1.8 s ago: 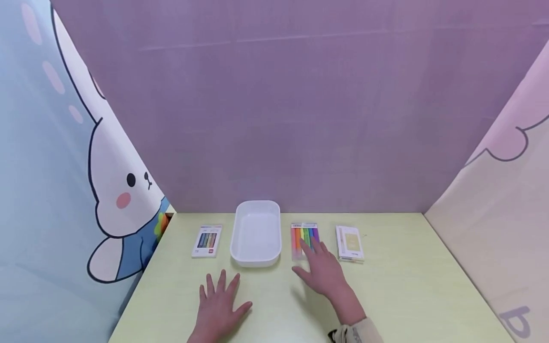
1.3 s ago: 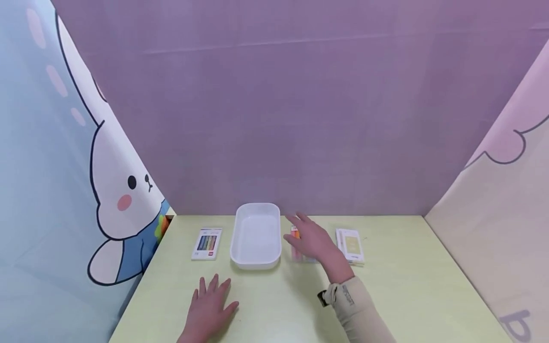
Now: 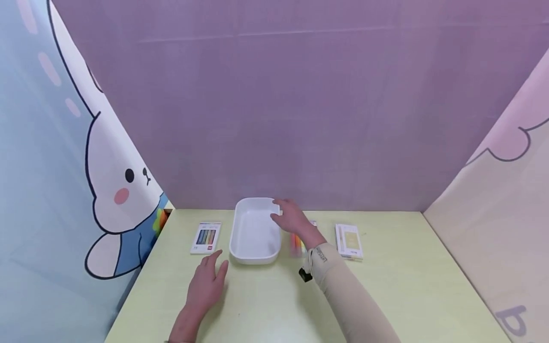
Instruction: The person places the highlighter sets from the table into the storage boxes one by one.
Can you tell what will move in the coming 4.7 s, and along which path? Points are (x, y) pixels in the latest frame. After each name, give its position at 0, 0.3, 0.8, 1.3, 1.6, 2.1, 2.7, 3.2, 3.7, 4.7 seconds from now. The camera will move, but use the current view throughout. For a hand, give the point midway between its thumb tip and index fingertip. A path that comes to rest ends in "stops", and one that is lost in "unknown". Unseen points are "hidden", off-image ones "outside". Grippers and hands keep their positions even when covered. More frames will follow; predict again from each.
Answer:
left hand: (222, 257) (216, 251) (216, 237) (219, 231) (219, 228) (217, 228) (208, 227) (208, 235) stops
right hand: (270, 208) (274, 210) (275, 214) (273, 217) stops

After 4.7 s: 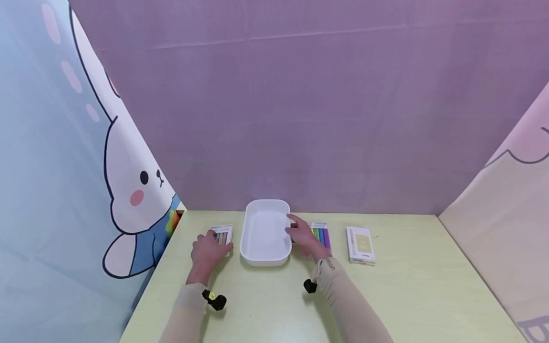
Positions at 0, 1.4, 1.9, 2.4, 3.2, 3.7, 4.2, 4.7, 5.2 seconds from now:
white box with colored pen picture: (220, 238) (250, 223) (259, 225) (264, 223) (264, 238) stops
left hand: (220, 240) (249, 223) (258, 224) (263, 223) (252, 220) (244, 221) stops

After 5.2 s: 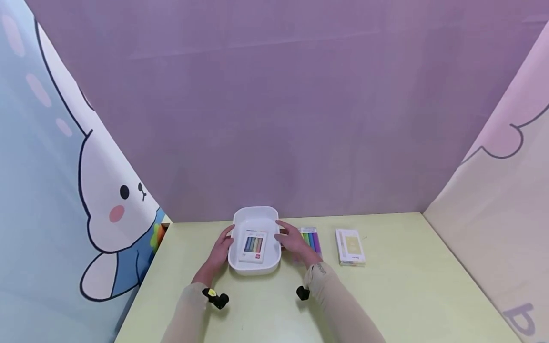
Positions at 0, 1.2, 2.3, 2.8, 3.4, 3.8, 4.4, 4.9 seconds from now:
right hand: (274, 227) (295, 225) (302, 237) (301, 240) (300, 241) (300, 242) (301, 239) (298, 233)

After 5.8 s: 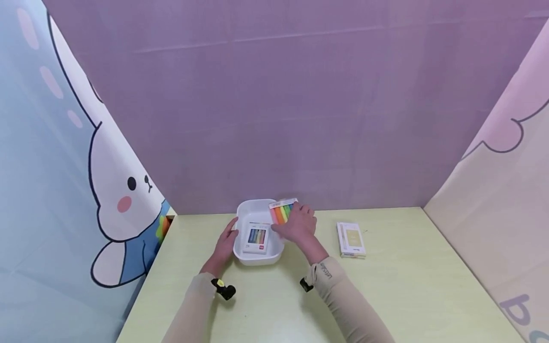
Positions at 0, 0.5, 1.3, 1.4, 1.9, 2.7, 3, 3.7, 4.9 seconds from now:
clear pack of rainbow highlighters: (286, 217) (273, 218) (261, 220) (261, 220) (257, 229) (259, 237) stops
right hand: (282, 215) (270, 218) (259, 219) (258, 218) (253, 221) (271, 225) (282, 227) (308, 230) (343, 236)

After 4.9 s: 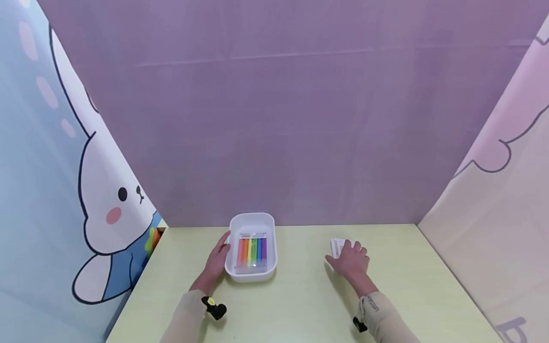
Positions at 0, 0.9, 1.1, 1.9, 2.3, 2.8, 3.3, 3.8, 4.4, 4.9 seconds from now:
white box with yellow panel: (342, 250) (344, 253) (344, 253) (345, 253) (342, 251) (335, 243) (325, 235) (313, 226) (295, 219) (279, 217)
right hand: (337, 251) (341, 257) (342, 258) (342, 259) (341, 256) (334, 249) (325, 240) (312, 231) (295, 224) (279, 223)

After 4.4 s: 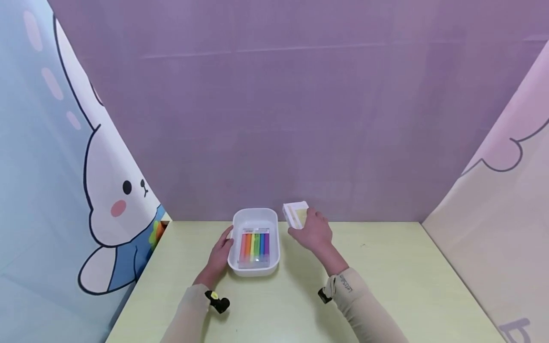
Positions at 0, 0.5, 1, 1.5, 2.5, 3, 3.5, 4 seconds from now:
white box with yellow panel: (298, 216) (282, 214) (269, 217) (262, 219) (255, 233) (258, 242) stops
left hand: (230, 232) (229, 232) (229, 233) (229, 232) (230, 233) (230, 233) (228, 238) (226, 249)
right hand: (299, 221) (282, 219) (269, 221) (260, 223) (252, 228) (259, 239) (272, 254) (291, 244)

